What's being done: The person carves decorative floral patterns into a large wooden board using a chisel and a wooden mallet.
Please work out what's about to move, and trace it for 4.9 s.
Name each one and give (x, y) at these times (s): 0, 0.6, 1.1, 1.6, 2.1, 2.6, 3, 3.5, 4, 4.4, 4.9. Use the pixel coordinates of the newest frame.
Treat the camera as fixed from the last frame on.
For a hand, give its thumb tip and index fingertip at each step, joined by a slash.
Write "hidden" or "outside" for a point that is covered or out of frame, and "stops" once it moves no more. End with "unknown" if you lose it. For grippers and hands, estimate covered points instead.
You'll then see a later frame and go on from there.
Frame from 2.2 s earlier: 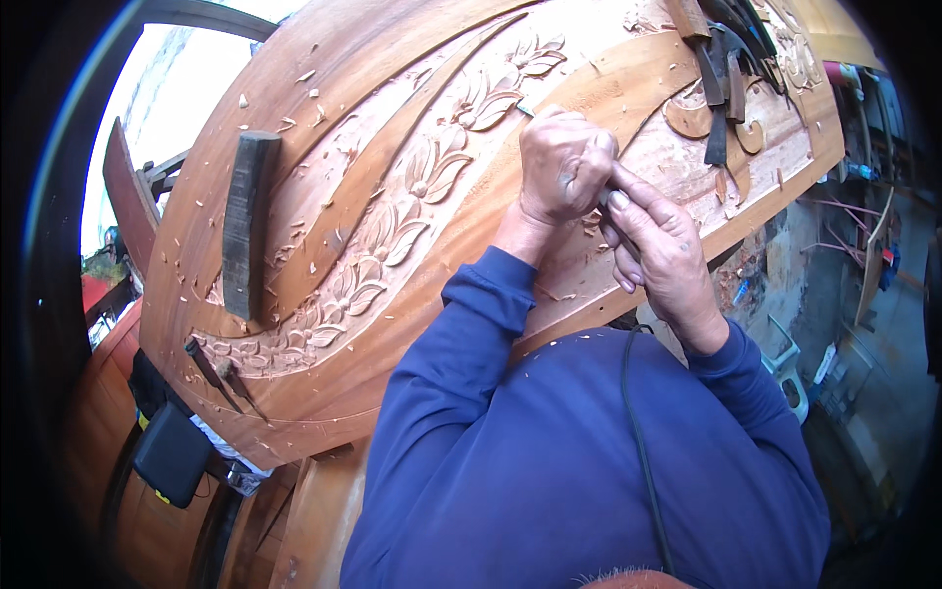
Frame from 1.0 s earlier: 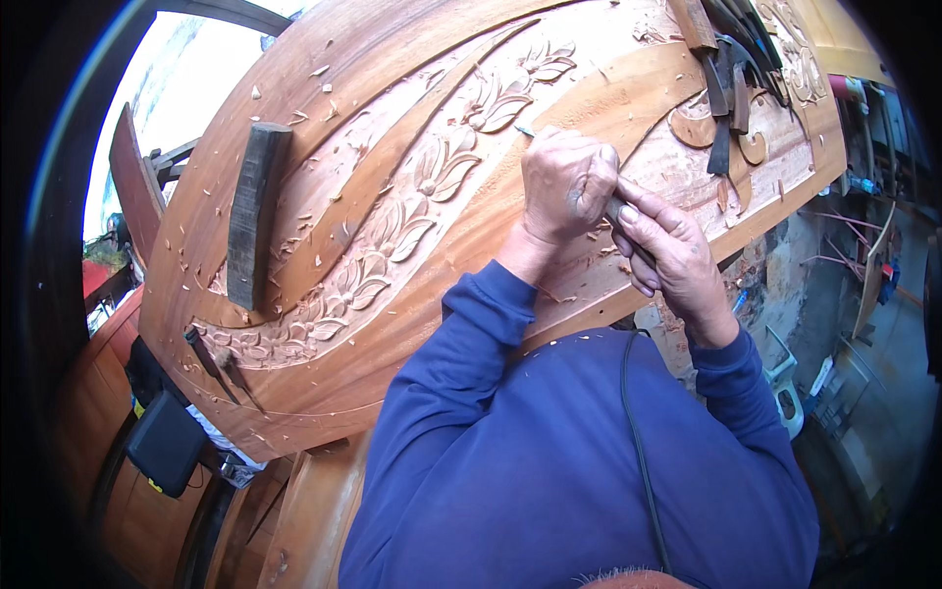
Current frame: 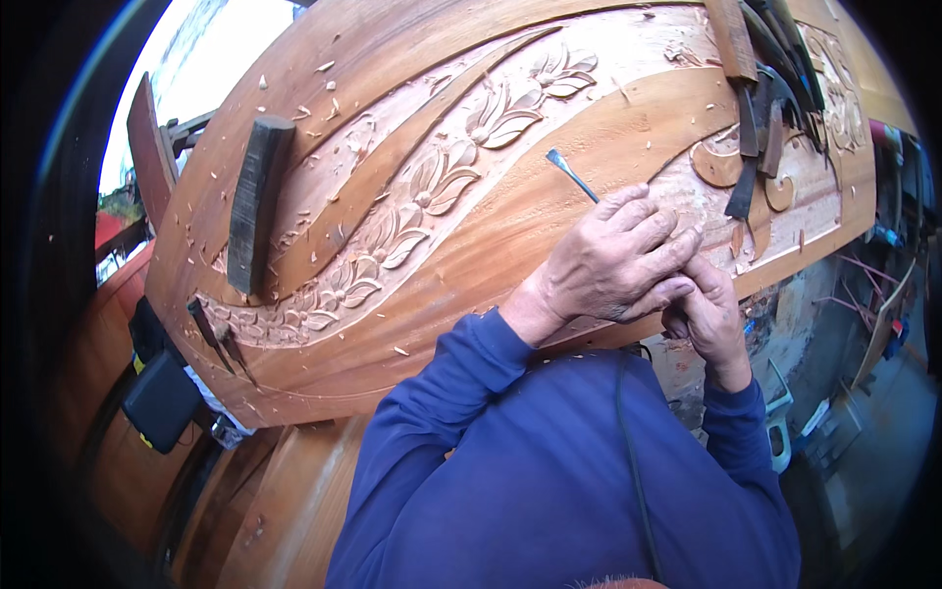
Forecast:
wooden-handled carving chisel: (626, 233) (565, 266) (492, 281) (471, 279) (473, 269) (479, 262) (473, 253) (491, 248) (493, 233) (536, 222) (570, 263)
left hand: (684, 285)/(689, 236) (611, 269)/(593, 258) (536, 286)/(506, 278) (524, 273)/(506, 278) (529, 265)/(500, 264) (534, 259)/(511, 259) (540, 252)/(522, 248) (560, 226)/(531, 228) (556, 237)/(542, 230) (590, 240)/(571, 235) (461, 140)/(455, 102)
right hand: (676, 266)/(651, 246) (586, 315)/(573, 280) (459, 321)/(490, 270) (437, 321)/(479, 268) (436, 308)/(480, 257) (436, 291)/(485, 242) (435, 284)/(485, 233) (445, 272)/(494, 223) (452, 259)/(511, 210) (494, 256)/(552, 213) (574, 308)/(590, 266)

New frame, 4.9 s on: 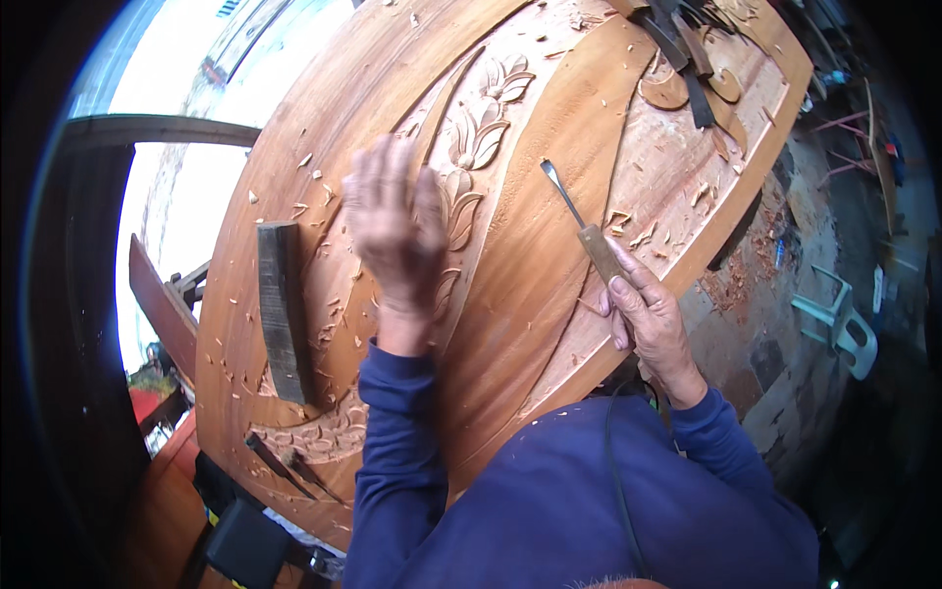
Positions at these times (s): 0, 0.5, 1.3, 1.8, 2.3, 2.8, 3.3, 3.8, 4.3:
wooden-handled carving chisel: (593, 243) (606, 186) (610, 167) (608, 161) (620, 172) (607, 207) (607, 140) (599, 153) (628, 159)
left hand: (447, 174)/(427, 145) (618, 135)/(603, 167) (609, 122)/(604, 156) (605, 114)/(607, 142) (614, 148)/(606, 138) (618, 175)/(611, 159) (601, 105)/(600, 114) (587, 111)/(594, 132) (676, 170)/(635, 116)
right hand: (618, 279)/(612, 239) (634, 191)/(600, 178) (637, 175)/(604, 157) (642, 164)/(606, 150) (658, 187)/(624, 161) (626, 212)/(594, 188) (627, 135)/(601, 134) (618, 158)/(586, 145) (678, 146)/(637, 141)

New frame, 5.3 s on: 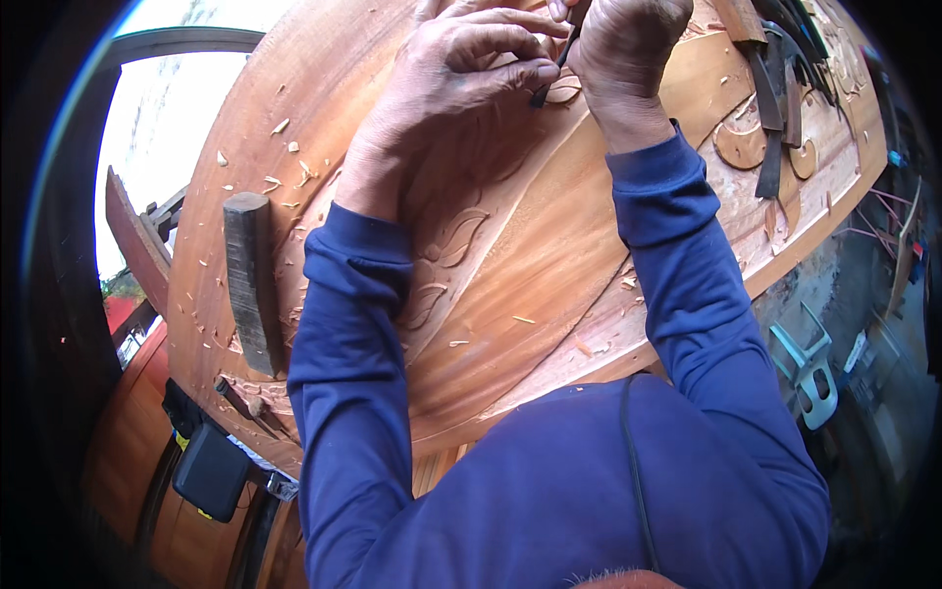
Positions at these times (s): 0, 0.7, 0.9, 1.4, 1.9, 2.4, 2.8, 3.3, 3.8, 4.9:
wooden-handled carving chisel: (575, 21) (564, 40) (560, 46) (541, 51) (576, 29) (687, 120) (652, 236) (643, 233) (624, 230) (652, 216)
left hand: (535, 78)/(539, 53) (540, 76)/(549, 68) (543, 86)/(546, 83) (539, 64)/(549, 65) outside outside (700, 236)/(674, 216) (691, 193)/(646, 214) (659, 171)/(629, 199) (664, 153)/(641, 193)
right hand: outside outside outside outside outside (785, 171)/(802, 138) (665, 293)/(662, 237) (661, 270)/(650, 214) (627, 270)/(625, 207) (678, 244)/(653, 193)

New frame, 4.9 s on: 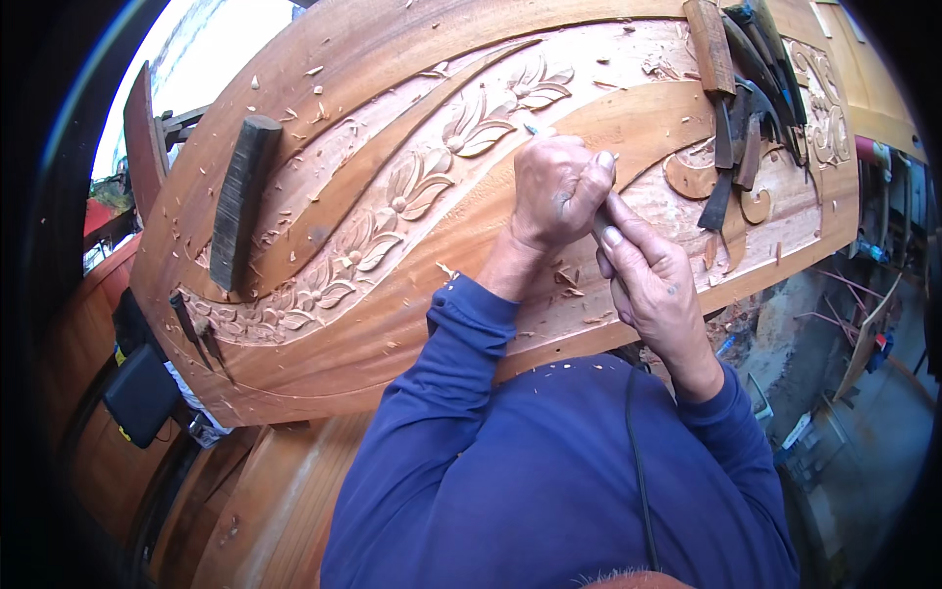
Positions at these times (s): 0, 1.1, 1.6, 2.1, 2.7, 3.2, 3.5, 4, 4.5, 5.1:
wooden-handled carving chisel: (592, 214) (594, 210) (603, 207) (619, 201) (604, 193) (588, 195) (482, 242) (630, 206) (627, 196) (573, 238)
left hand: (611, 163)/(588, 195) (606, 167)/(588, 195) (607, 157)/(596, 180) (622, 159)/(612, 173) (601, 139)/(597, 160) (582, 144)/(590, 168) (467, 200)/(509, 167) (477, 135)/(459, 126) (509, 114)/(502, 110) (622, 218)/(583, 222)
right hand: (609, 239)/(597, 197) (614, 239)/(599, 197) (628, 227)/(609, 190) (645, 218)/(628, 174) (635, 207)/(606, 169) (609, 217)/(586, 173) (553, 273)/(536, 197) (649, 258)/(648, 206) (647, 252)/(646, 198) (585, 267)/(578, 223)

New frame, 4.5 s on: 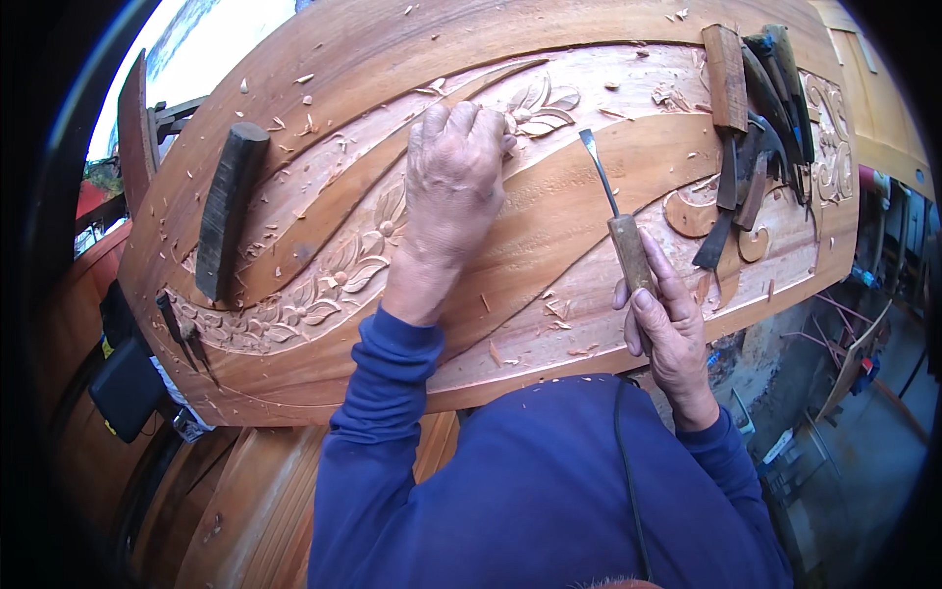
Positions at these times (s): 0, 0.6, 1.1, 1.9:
wooden-handled carving chisel: (623, 233) (564, 275) (534, 271) (543, 280)
left hand: (507, 138)/(500, 135) (616, 261)/(575, 259) (582, 215)/(564, 238) (591, 253)/(561, 261)
right hand: (638, 292)/(642, 234) (574, 305)/(570, 257) (535, 291)/(546, 240) (550, 304)/(562, 259)

